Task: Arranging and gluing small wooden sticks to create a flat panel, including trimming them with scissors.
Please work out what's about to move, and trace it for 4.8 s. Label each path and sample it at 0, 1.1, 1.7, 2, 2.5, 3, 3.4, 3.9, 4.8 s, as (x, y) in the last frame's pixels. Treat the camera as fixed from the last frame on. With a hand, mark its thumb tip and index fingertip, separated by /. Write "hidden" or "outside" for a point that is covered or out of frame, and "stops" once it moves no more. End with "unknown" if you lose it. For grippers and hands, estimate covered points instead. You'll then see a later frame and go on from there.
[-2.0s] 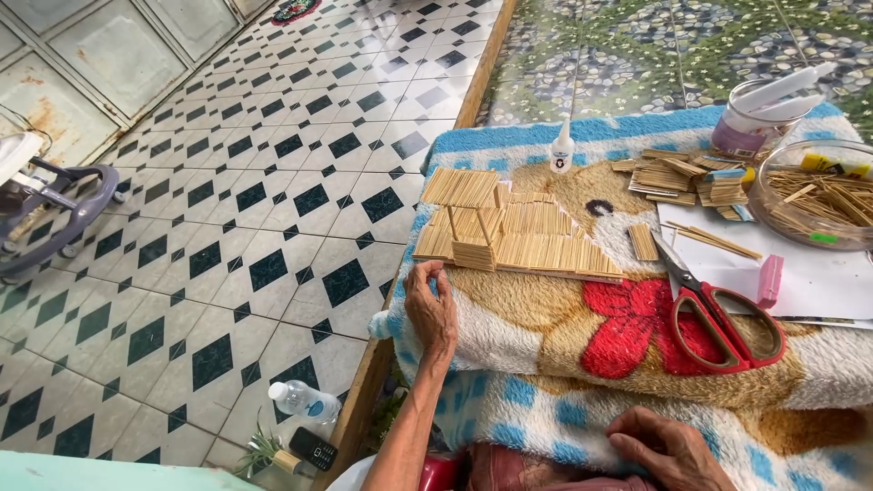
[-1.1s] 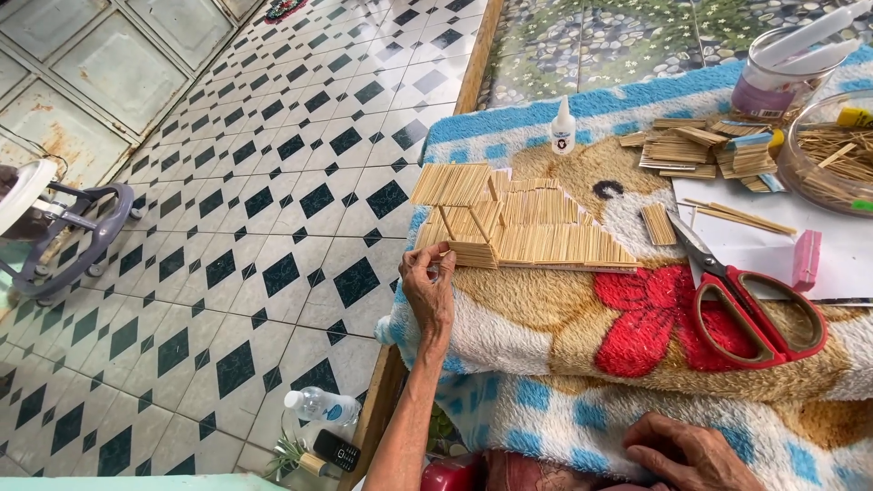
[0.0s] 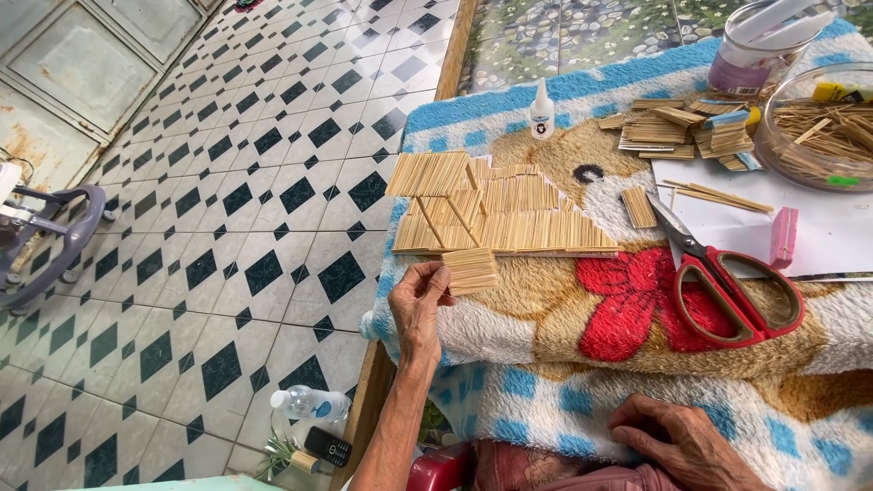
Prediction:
small rectangular wooden stick panel: (471, 271) (524, 299) (521, 295) (520, 292) (519, 292) (524, 294) (533, 303) (546, 305) (554, 306)
single thin wooden stick: hidden hidden hidden hidden (598, 416) (598, 416) (592, 413) (579, 316) (567, 321)
left hand: (444, 269)/(445, 268) (495, 293)/(495, 298) (492, 295)/(493, 297) (491, 294)/(489, 295) (492, 290)/(491, 293) (497, 295)/(500, 291) (508, 298)/(510, 294) (519, 303)/(530, 297) (526, 304)/(539, 297)
right hand: (616, 431)/(615, 436) (541, 317)/(549, 293) (554, 313)/(561, 303) (551, 312)/(559, 309) (556, 307)/(563, 307) (588, 391)/(616, 410) (605, 415)/(620, 425) (610, 323)/(602, 313) (603, 328)/(592, 321)

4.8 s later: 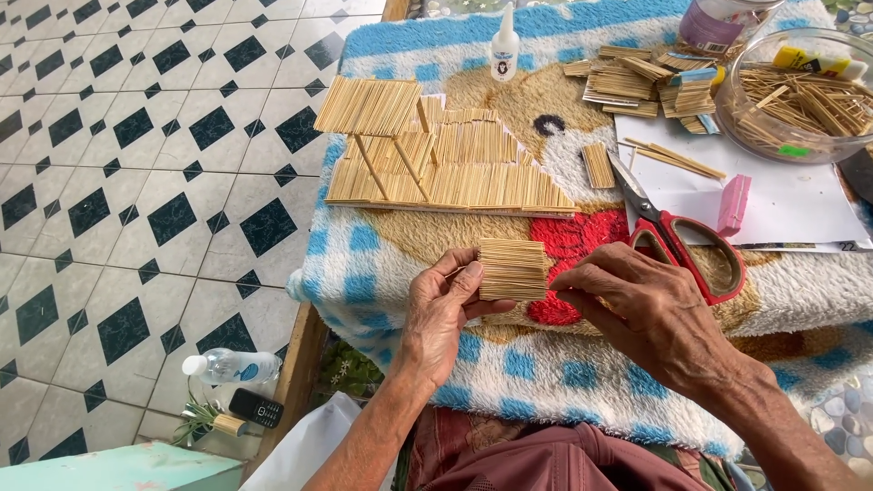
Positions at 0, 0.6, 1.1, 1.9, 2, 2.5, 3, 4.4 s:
small rectangular wooden stick panel: (511, 270) (518, 273) (525, 279) (524, 280) (524, 278) (536, 284) stops
left hand: (482, 267)/(494, 259) (490, 271)/(500, 262) (498, 277)/(508, 259) (505, 288)/(500, 261) (504, 287)/(498, 259) (515, 290)/(515, 264) (516, 292)/(516, 264) (509, 290)/(503, 262)
right hand: (567, 297)/(555, 288) (571, 298)/(560, 289) (552, 300)/(547, 290) (573, 278)/(580, 242) (565, 292)/(574, 238) (555, 304)/(562, 250) (550, 298)/(561, 244) (549, 304)/(554, 254)

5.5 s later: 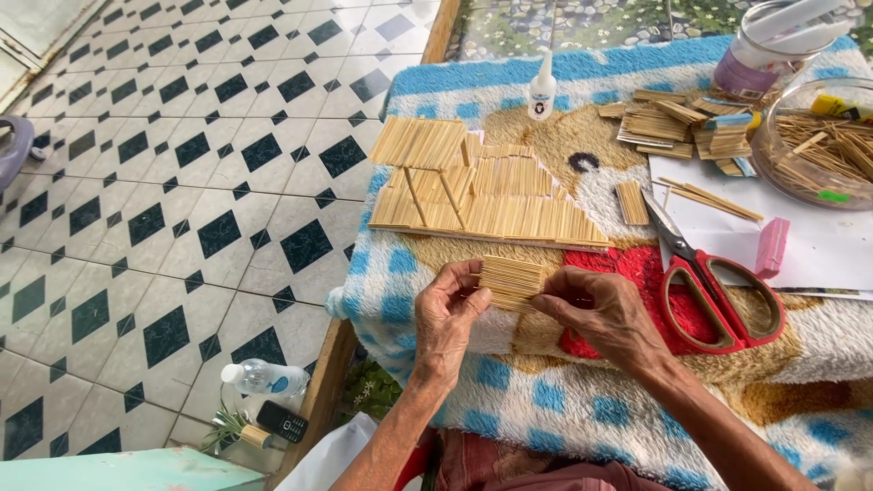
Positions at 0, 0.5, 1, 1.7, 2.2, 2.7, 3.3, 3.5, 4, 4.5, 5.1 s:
small rectangular wooden stick panel: (511, 282) (463, 259) (491, 235) (502, 212) (499, 207) (454, 223) (433, 223) stops
left hand: (490, 289)/(484, 269) (444, 267)/(436, 248) (384, 227)/(390, 218) (385, 224)/(396, 216) (388, 230)/(400, 217) (393, 229)/(401, 216) (400, 228)/(405, 220) (401, 228)/(407, 221) (399, 229)/(409, 222) stops
right hand: (537, 301)/(543, 307) (488, 275)/(489, 276) (517, 246)/(519, 252) (528, 229)/(535, 230) (527, 221)/(530, 216) (487, 236)/(487, 232) (465, 230)/(462, 229) (462, 231)/(462, 226) stops

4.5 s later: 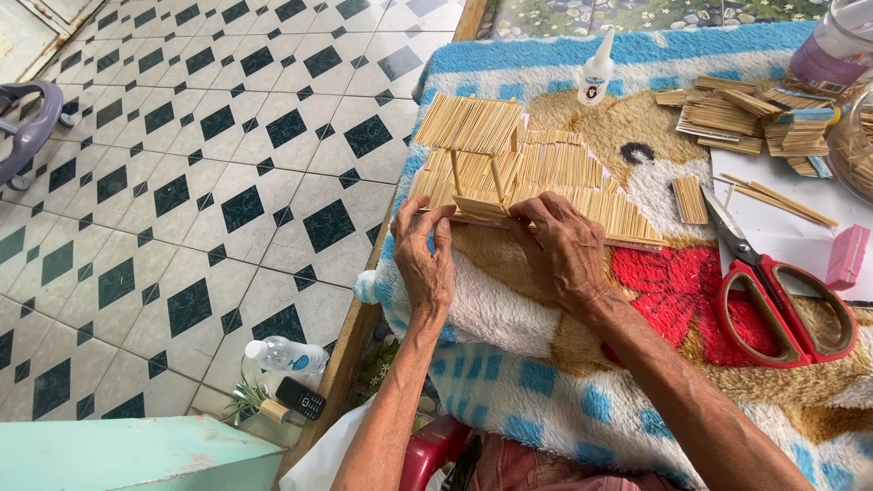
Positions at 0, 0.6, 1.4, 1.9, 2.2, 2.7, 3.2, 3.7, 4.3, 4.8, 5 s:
left hand: (443, 219)/(453, 209) (440, 220)/(451, 209) (446, 219)/(449, 222) (452, 222)/(458, 219) (451, 220)/(458, 217) (453, 222)/(460, 218) (455, 222)/(462, 216) (455, 220)/(463, 217) (459, 218)/(466, 213) (458, 222)/(460, 218) (465, 226)/(461, 225)

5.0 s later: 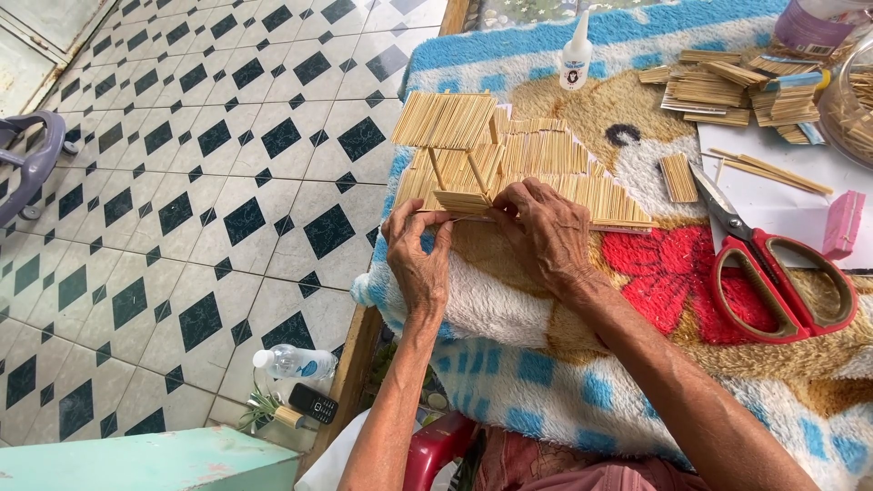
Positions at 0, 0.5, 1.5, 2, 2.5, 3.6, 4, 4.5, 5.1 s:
left hand: (447, 221)/(443, 219) (443, 221)/(444, 232) (439, 204)/(442, 200) (437, 195)/(439, 200) (439, 195)/(437, 203) (444, 181)/(441, 180) stops
right hand: (492, 211)/(501, 205) (494, 211)/(500, 204) (500, 205)/(507, 201) (497, 206)/(507, 202) (497, 206)/(507, 201) (496, 204)/(507, 202) (498, 203)/(509, 202) (495, 199)/(507, 199) (490, 195)/(502, 186)

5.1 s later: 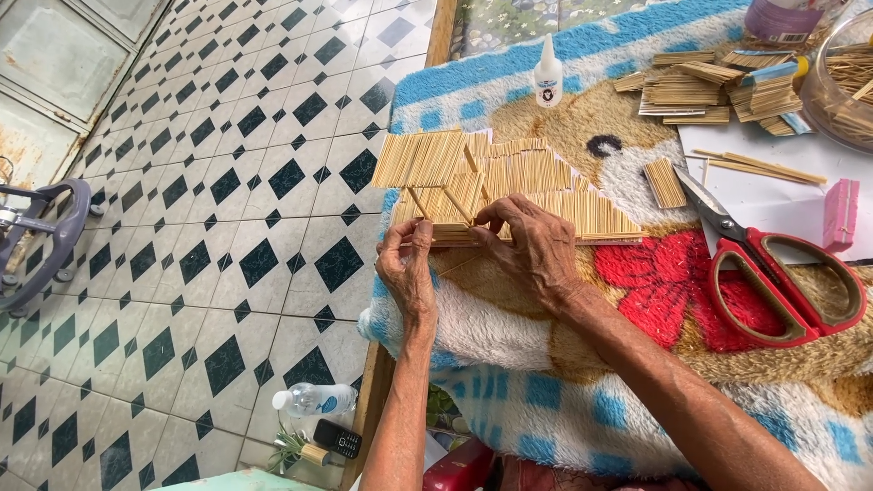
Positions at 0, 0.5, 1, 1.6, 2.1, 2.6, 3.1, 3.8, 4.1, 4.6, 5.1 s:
left hand: (429, 222)/(424, 224) (425, 223)/(422, 222) (415, 227)/(415, 229) (416, 226)/(416, 230) (414, 225)/(414, 227) (414, 224)/(414, 223) (416, 226)/(416, 224) (416, 229)/(418, 227) (413, 228)/(417, 225) (396, 233)/(406, 228) (390, 236)/(402, 231)
right hand: (471, 231)/(482, 220) (472, 229)/(479, 221) (469, 229)/(475, 221) (468, 229)/(477, 221) (470, 230)/(478, 220) (470, 229)/(477, 220) (468, 236)/(478, 221) (468, 237)/(479, 222) (470, 234)/(478, 220) (477, 261)/(470, 260) (452, 277)/(458, 265)

